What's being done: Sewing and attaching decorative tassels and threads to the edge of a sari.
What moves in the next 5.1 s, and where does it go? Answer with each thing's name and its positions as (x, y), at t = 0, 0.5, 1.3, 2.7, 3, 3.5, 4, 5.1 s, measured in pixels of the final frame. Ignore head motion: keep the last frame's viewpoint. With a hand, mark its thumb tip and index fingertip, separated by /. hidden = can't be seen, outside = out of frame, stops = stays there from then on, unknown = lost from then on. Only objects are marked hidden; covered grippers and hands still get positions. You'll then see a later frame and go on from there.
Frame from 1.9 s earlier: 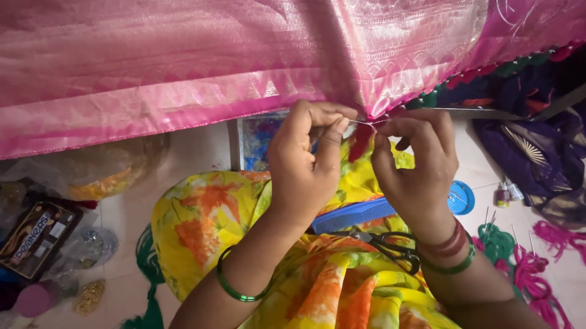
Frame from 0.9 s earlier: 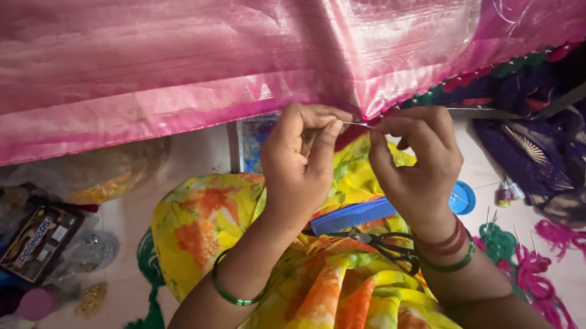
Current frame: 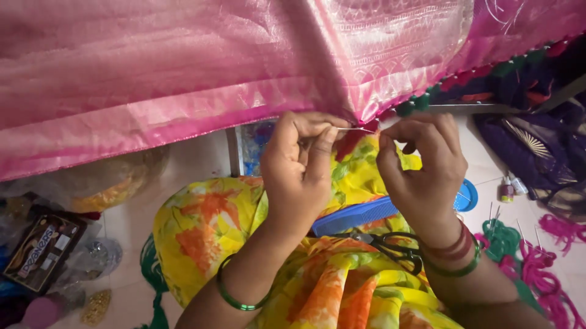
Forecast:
pink silk sari: (288, 68) (288, 62) (282, 65) (272, 66) (275, 63) (276, 60) (279, 63) (285, 62)
black-handled scissors: (378, 243) (378, 243) (378, 243) (424, 254) (445, 237) (431, 194) (467, 171) (423, 130)
pink thread bundle with needle: (348, 143) (348, 143) (348, 143) hidden hidden hidden (333, 150) (340, 144)
thin white thread: (357, 130) (351, 126) (348, 132) (337, 121) (337, 125) (339, 132) hidden hidden
left hand: (331, 128)/(325, 129) (325, 126)/(322, 125) (319, 114)/(314, 120) (331, 130)/(323, 135) (328, 131)/(320, 140) (327, 143)/(324, 146) (350, 114)/(362, 117) (337, 126)/(343, 128)
right hand: (387, 136)/(394, 133) (365, 147)/(383, 115) (381, 138)/(385, 136) (434, 270)/(429, 258) (461, 271)/(461, 266) (457, 238)/(447, 223) (495, 222)/(495, 198) (440, 179)/(447, 149)

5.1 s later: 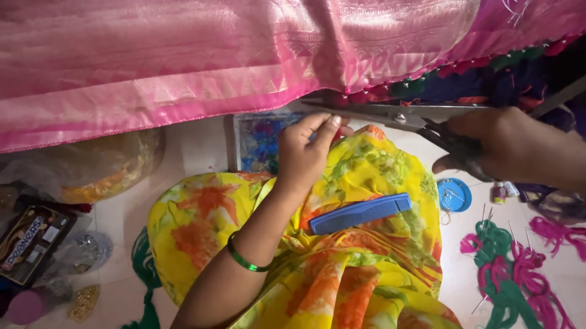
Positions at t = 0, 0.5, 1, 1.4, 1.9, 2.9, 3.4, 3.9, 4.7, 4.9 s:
pink silk sari: (286, 53) (281, 51) (281, 51) (289, 55) (286, 55) (294, 64) (261, 68) stops
black-handled scissors: (419, 124) (380, 240) stops
pink thread bundle with needle: (339, 133) (320, 153) (318, 146) (373, 147) (337, 153) (457, 187) (435, 189) (329, 187) (209, 233) (209, 233)
left hand: (335, 119)/(342, 121) (313, 142)/(323, 140) (304, 126)/(309, 118) (352, 102)/(352, 95) (344, 98)/(341, 84) (352, 98)/(374, 101) (378, 119)/(383, 126) (320, 201)/(316, 199) (254, 210)/(258, 200) (342, 202)/(347, 196)
right hand: (435, 173)/(442, 144) (408, 252)/(382, 234) (338, 175)/(335, 169) (399, 145)/(392, 139) (356, 149)/(356, 143) (483, 180)/(486, 176) (457, 183)/(457, 174) (350, 176)/(352, 172) (414, 203)/(405, 192) (533, 210)/(531, 202)

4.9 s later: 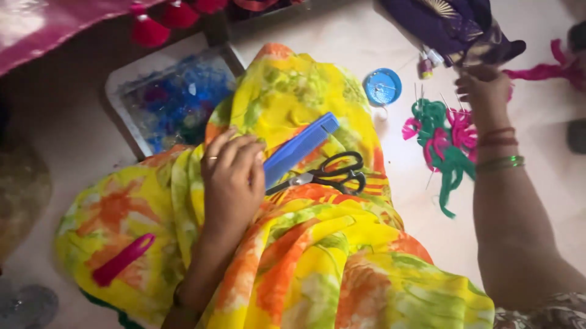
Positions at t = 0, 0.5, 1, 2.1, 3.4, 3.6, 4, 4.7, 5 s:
blue plastic comb: (298, 151) (298, 151) (298, 151) (298, 151) (298, 151) (298, 151) (298, 151) (297, 128) (359, 113)
green thread bundle with needle: hidden hidden hidden (494, 87) (350, 68) (290, 114) (249, 168) (198, 136) (174, 121)
left hand: (254, 155)/(257, 146) (259, 162)/(264, 152) (260, 163)/(264, 153) (269, 159)/(270, 152) (242, 157)/(238, 143) (256, 150)/(236, 119) (231, 161)/(233, 150) (117, 152)/(124, 140) (233, 111)/(239, 101)
right hand: (459, 77)/(456, 70) (408, 131)/(401, 127) (395, 139)/(397, 135) (557, 65)/(559, 59) outside (354, 70)/(352, 56) (281, 126)/(274, 117) (322, 118)/(309, 111) (344, 91)/(329, 85)

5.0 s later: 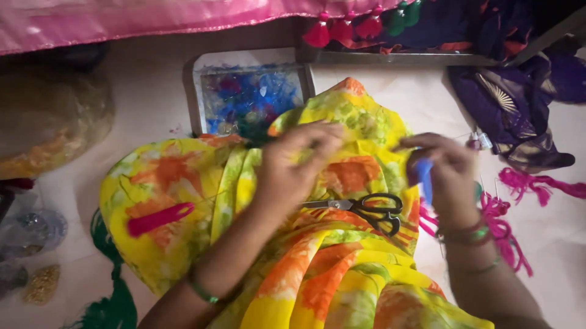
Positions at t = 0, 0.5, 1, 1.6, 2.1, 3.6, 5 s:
pink silk sari: (201, 15) (201, 15) (201, 15) (201, 15) (201, 15) (201, 15) (249, 42)
blue plastic comb: (423, 178) (508, 200) (402, 146) (397, 156) (437, 152) (345, 195) (345, 195)
green thread bundle with needle: (279, 131) (406, 154) (388, 155) (373, 159) (365, 165) (334, 155) hidden
left hand: (330, 140)/(335, 134) (358, 143)/(365, 144) (346, 159)/(353, 158) (331, 165)/(334, 168) (312, 167)/(314, 173) (342, 174)/(339, 163) (328, 108)/(331, 100)
right hand: (417, 156)/(403, 146) (452, 164)/(446, 173) (415, 174)/(417, 164) (423, 177)/(422, 168) (436, 173)/(442, 171) (365, 139)/(359, 138) (350, 118)/(347, 121)

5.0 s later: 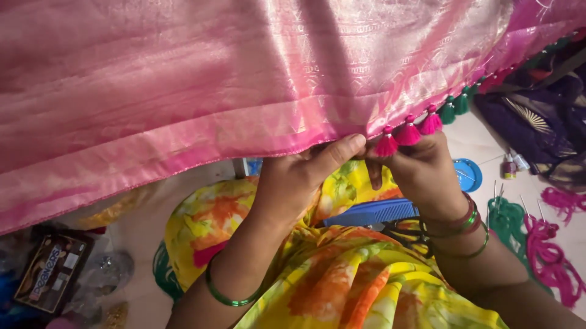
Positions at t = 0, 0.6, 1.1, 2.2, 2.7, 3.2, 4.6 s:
pink silk sari: (275, 80) (275, 72) (271, 79) (265, 85) (263, 87) (262, 84) (266, 80)
green thread bundle with needle: hidden (340, 180) hidden (365, 138) (350, 150) (347, 148) (462, 191)
left hand: (353, 145)/(355, 137) (336, 132)/(338, 115) (347, 145)/(343, 121) (360, 132)/(370, 116) (347, 123)/(369, 129) (346, 122)/(367, 128) (339, 139)/(342, 123)
right hand: (373, 149)/(370, 152) (370, 156)/(368, 154) (367, 148)/(362, 147) (376, 122)/(393, 118) (399, 90)/(412, 91) (409, 78)/(413, 84) unknown

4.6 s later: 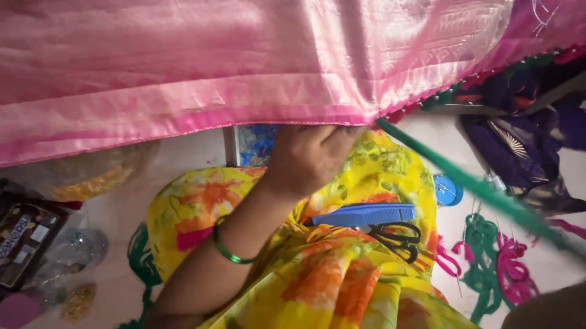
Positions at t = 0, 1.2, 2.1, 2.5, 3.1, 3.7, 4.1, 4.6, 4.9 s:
pink silk sari: (293, 62) (284, 60) (288, 56) (286, 52) (286, 57) (285, 57) (281, 56) stops
blue plastic comb: (364, 216) (364, 216) (408, 176) (455, 137) (433, 130) (448, 131) (449, 116) (436, 123) (444, 111)
green thread bundle with needle: (476, 187) (355, 149) (338, 144) (328, 148) (321, 149) (330, 159) (327, 149) (325, 153) (319, 146)
left hand: (358, 129)/(364, 113) (361, 113)/(363, 119) (365, 100)/(368, 95) (366, 98)/(371, 107) (360, 100)/(362, 113) (359, 101)/(361, 109) (356, 98)/(358, 108) (352, 97)/(356, 103) (353, 95)/(354, 104)

